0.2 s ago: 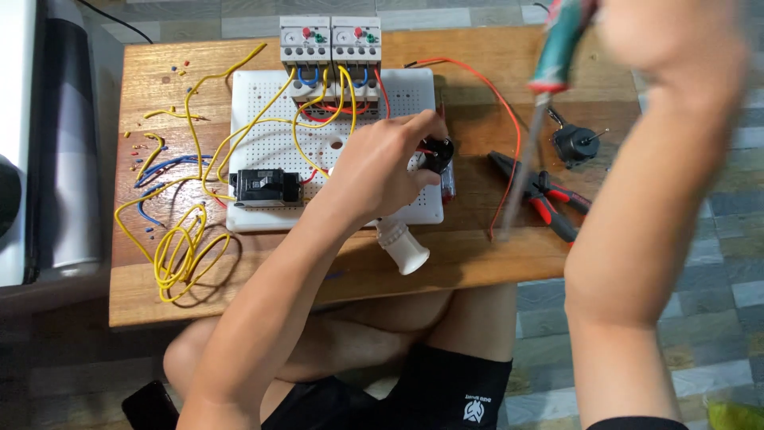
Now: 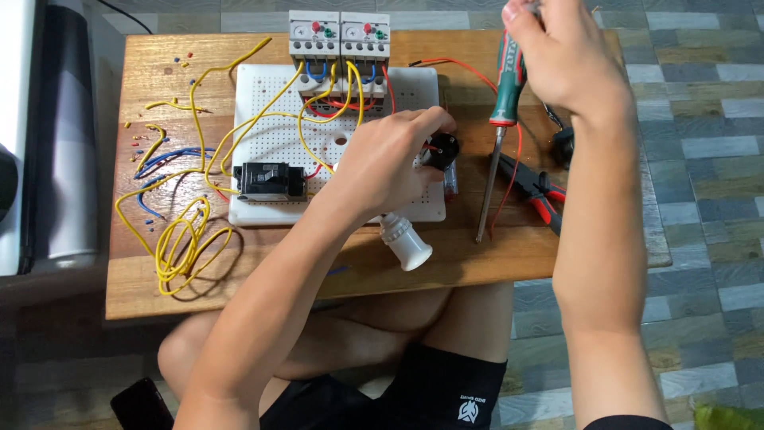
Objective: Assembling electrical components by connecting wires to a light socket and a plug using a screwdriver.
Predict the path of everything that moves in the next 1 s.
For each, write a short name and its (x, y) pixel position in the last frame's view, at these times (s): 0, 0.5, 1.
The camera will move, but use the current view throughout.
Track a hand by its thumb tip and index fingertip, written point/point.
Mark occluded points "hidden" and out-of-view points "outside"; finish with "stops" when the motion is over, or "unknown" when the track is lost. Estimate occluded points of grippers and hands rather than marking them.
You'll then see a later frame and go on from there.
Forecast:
green and red handled screwdriver: (503, 123) (479, 156) (474, 167)
black electrical plug: (442, 149) (449, 142) (468, 122)
left hand: (429, 177)/(444, 134) (440, 174)/(453, 119) (432, 154)/(450, 128)
right hand: (515, 13)/(513, 24) (473, 64)/(482, 63) (473, 78)/(479, 72)

